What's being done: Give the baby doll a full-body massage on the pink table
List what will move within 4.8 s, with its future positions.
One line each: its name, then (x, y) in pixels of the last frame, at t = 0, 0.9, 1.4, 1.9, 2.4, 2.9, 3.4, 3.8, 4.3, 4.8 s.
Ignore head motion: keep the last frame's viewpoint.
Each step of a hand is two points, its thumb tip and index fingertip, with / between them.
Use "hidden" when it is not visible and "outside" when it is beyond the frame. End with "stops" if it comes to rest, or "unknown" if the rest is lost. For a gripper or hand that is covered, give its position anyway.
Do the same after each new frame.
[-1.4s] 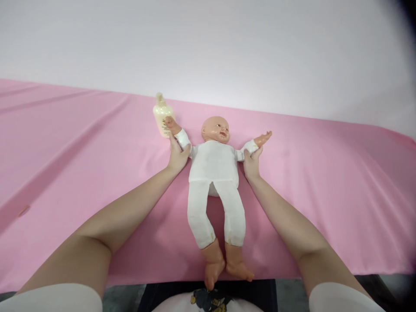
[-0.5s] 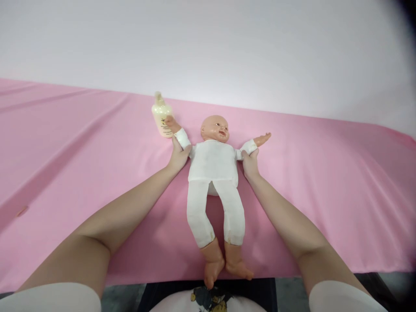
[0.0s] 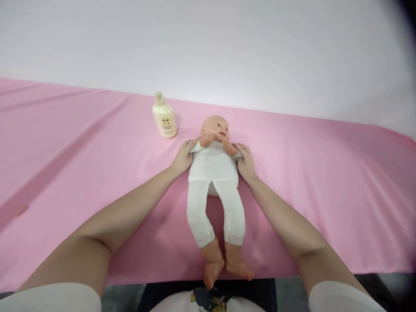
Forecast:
left hand: (194, 151)/(200, 137) (191, 142)/(182, 128) (193, 151)/(200, 138) (189, 144)/(182, 132) (192, 151)/(200, 139) (190, 146)/(185, 134) (192, 153)/(201, 140) (194, 149)/(194, 135) (191, 143)/(181, 130) (193, 151)/(200, 138)
right hand: (239, 156)/(233, 145) (244, 151)/(260, 138) (241, 157)/(233, 145) (243, 153)/(247, 145) (239, 159)/(234, 144) (241, 153)/(244, 148) (236, 158)/(232, 148) (237, 154)/(237, 146) (242, 151)/(244, 145) (238, 158)/(233, 146)

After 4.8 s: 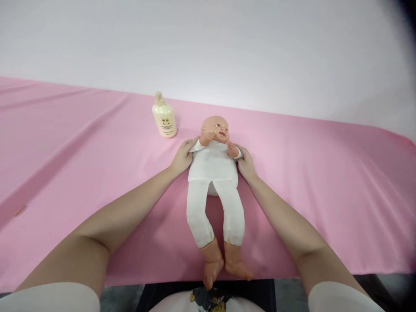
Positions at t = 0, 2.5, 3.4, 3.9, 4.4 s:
right hand: (238, 158)/(233, 146) (239, 154)/(239, 141) (238, 156)/(231, 144) (239, 153)/(239, 140) (242, 153)/(251, 137)

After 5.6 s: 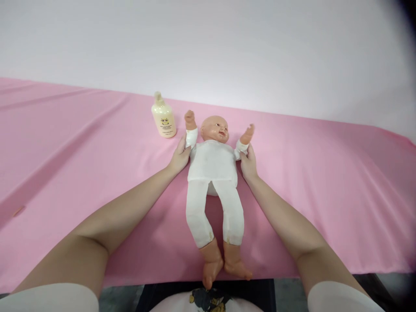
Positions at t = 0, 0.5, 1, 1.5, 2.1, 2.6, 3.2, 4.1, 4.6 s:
left hand: (191, 147)/(191, 132) (193, 151)/(200, 138) (189, 145)/(179, 129) (199, 149)/(199, 136) (191, 147)/(183, 135) (193, 148)/(196, 135) (188, 147)/(184, 134) (192, 151)/(193, 139) (190, 146)/(187, 141)

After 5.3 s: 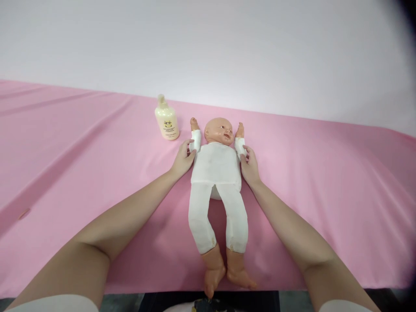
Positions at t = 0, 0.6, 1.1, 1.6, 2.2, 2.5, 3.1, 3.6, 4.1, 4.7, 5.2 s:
left hand: (195, 151)/(194, 142) (195, 152)/(197, 144) (194, 154)/(191, 142) (194, 156)/(191, 145) (194, 155)/(189, 153) (194, 155)/(190, 151) (194, 151)/(188, 138) (194, 150)/(196, 142) (194, 153)/(194, 144) (194, 156)/(190, 153) (196, 153)/(193, 144)
right hand: (242, 154)/(242, 147) (239, 155)/(239, 149) (240, 156)/(244, 144) (241, 158)/(243, 147) (242, 158)/(247, 161) (240, 158)/(246, 159) (244, 151)/(247, 147) (242, 154)/(241, 148) (240, 155)/(244, 144) (241, 156)/(244, 157) (242, 154)/(243, 150)

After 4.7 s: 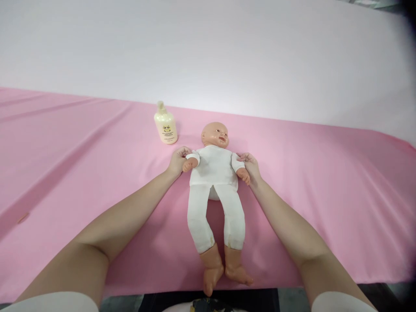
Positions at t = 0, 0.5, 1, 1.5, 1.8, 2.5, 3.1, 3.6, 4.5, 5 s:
left hand: (192, 160)/(189, 156) (194, 156)/(192, 148) unknown
right hand: (239, 159)/(242, 159) (239, 157)/(240, 152) (238, 155)/(240, 152) (237, 157)/(238, 152) (237, 157)/(241, 151) (238, 161)/(240, 155) (239, 155)/(245, 149) (238, 155)/(241, 148) (238, 161)/(241, 158) (240, 156)/(241, 152)

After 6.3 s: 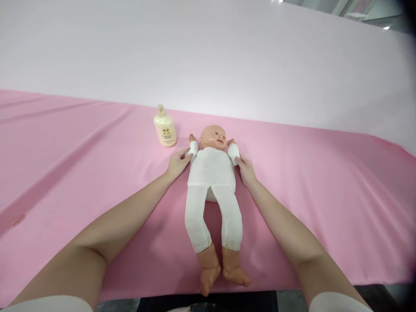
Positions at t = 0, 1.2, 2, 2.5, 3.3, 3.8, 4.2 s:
left hand: (193, 155)/(193, 150) (193, 159)/(190, 152) (192, 152)/(184, 148) (191, 152)/(185, 147) (192, 158)/(190, 154) (193, 159)/(190, 153) (192, 154)/(187, 144)
right hand: (235, 157)/(232, 154) (237, 159)/(237, 157) (236, 156)/(237, 155) (235, 157)/(236, 154) (236, 164)/(239, 162) (236, 163)/(240, 161) (237, 158)/(241, 152)

